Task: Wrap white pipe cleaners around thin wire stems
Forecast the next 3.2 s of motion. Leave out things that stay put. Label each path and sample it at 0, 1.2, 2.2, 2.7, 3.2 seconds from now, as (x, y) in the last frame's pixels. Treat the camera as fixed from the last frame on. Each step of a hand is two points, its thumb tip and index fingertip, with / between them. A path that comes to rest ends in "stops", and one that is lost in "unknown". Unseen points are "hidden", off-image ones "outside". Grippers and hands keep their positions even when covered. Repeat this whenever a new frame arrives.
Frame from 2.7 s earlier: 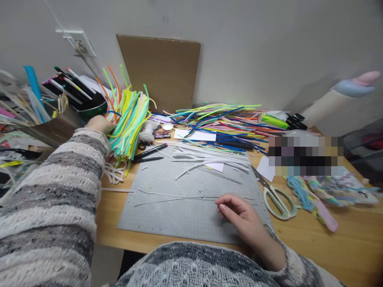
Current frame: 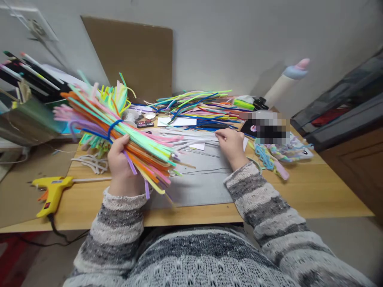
multicolored pipe cleaner bundle with blue tie: (117, 133) (148, 137) (143, 138) (138, 138) hidden
left hand: (128, 136)/(130, 134) (151, 149)/(163, 134) (150, 148)/(156, 140) (145, 147)/(142, 150) unknown
right hand: (217, 135)/(214, 135) (192, 177)/(184, 178) (192, 166)/(188, 167) (196, 159)/(194, 162) (205, 148)/(204, 153)

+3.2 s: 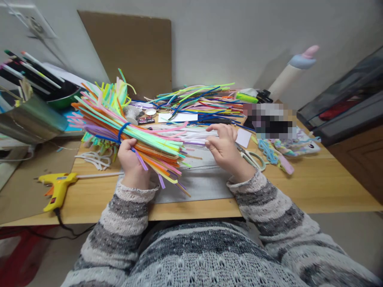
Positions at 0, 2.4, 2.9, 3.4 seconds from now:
single white pipe cleaner: (193, 142) (196, 135) (196, 131) hidden
right hand: (206, 143)/(205, 148) (219, 133)/(222, 137) (219, 128)/(221, 132) (199, 161)/(195, 156)

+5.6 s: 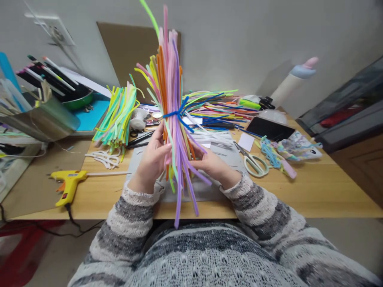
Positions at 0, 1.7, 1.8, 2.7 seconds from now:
multicolored pipe cleaner bundle with blue tie: (172, 116) (175, 123) stops
left hand: (178, 146)/(170, 121) (174, 147)/(180, 132) unknown
right hand: (184, 166)/(178, 141) (187, 157)/(187, 145) (186, 159)/(185, 146) (186, 164)/(185, 136)

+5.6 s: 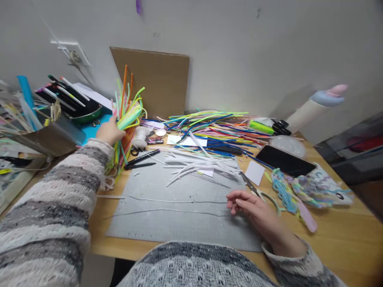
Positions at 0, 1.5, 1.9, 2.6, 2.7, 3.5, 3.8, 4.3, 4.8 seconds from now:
multicolored pipe cleaner bundle with blue tie: (120, 124) (108, 127) (105, 122) (101, 120) stops
bunch of white pipe cleaners: (202, 163) (202, 163) (202, 163) (202, 163) (202, 163) (202, 163) (202, 163) (205, 159) (209, 158)
left hand: (129, 135)/(116, 118) (123, 127)/(115, 125) (117, 130)/(111, 135) (114, 123)/(109, 116) (128, 130)/(131, 130) (132, 139)/(133, 138) (128, 137)/(128, 134) (201, 159)/(206, 150) (211, 163)/(218, 147)
right hand: (234, 199)/(228, 198) (224, 201)/(220, 202) (225, 202)/(220, 201) (224, 204)/(219, 202) (224, 204)/(219, 202) (236, 217)/(224, 207) (232, 183)/(221, 170) (214, 164)/(213, 162) (215, 156)/(211, 152)

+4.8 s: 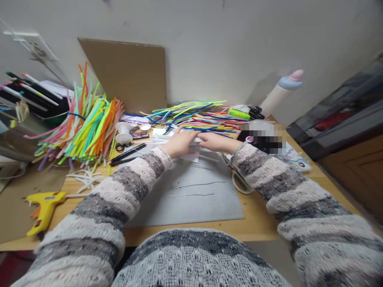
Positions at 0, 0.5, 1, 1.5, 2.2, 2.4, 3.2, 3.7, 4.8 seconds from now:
bunch of white pipe cleaners: (193, 145) (194, 150) (193, 161) (181, 200) (119, 167) (115, 169) (113, 173) (108, 178) (106, 181)
left hand: (195, 150)/(200, 134) (189, 152)/(189, 149) (190, 168)/(182, 163) (169, 212)/(161, 211) (113, 188)/(109, 193) (108, 190)/(108, 191) (106, 194)/(108, 197) (102, 197)/(105, 199) (101, 200)/(105, 201)
right hand: (198, 143)/(194, 141) (198, 156)/(198, 154) (203, 160)/(204, 159) (214, 186)/(216, 187) (195, 159)/(192, 159) (185, 160)/(184, 161) (181, 156)/(181, 158) (166, 157)/(168, 158) (183, 171)/(179, 167)

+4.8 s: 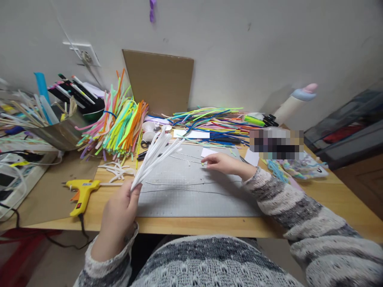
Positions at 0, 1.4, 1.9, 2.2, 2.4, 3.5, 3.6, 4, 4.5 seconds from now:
bunch of white pipe cleaners: (144, 169) (146, 168) (139, 170) (129, 170) (123, 170) (130, 164) (162, 162) (247, 132) (230, 141)
left hand: (139, 186)/(139, 189) (141, 186)/(141, 187) (134, 188)/(135, 186) (126, 189)/(127, 185) (120, 191)/(121, 187) (132, 181)/(134, 186) (159, 178)/(157, 188) (218, 179)/(217, 178) (197, 174)/(201, 168)
right hand: (206, 168)/(201, 164) (192, 164)/(189, 164) (185, 156)/(180, 157) (178, 150)/(178, 151) (168, 150)/(167, 151) (131, 186)/(121, 172) (147, 171)/(138, 168) (240, 123)/(231, 140) (217, 139)/(219, 146)

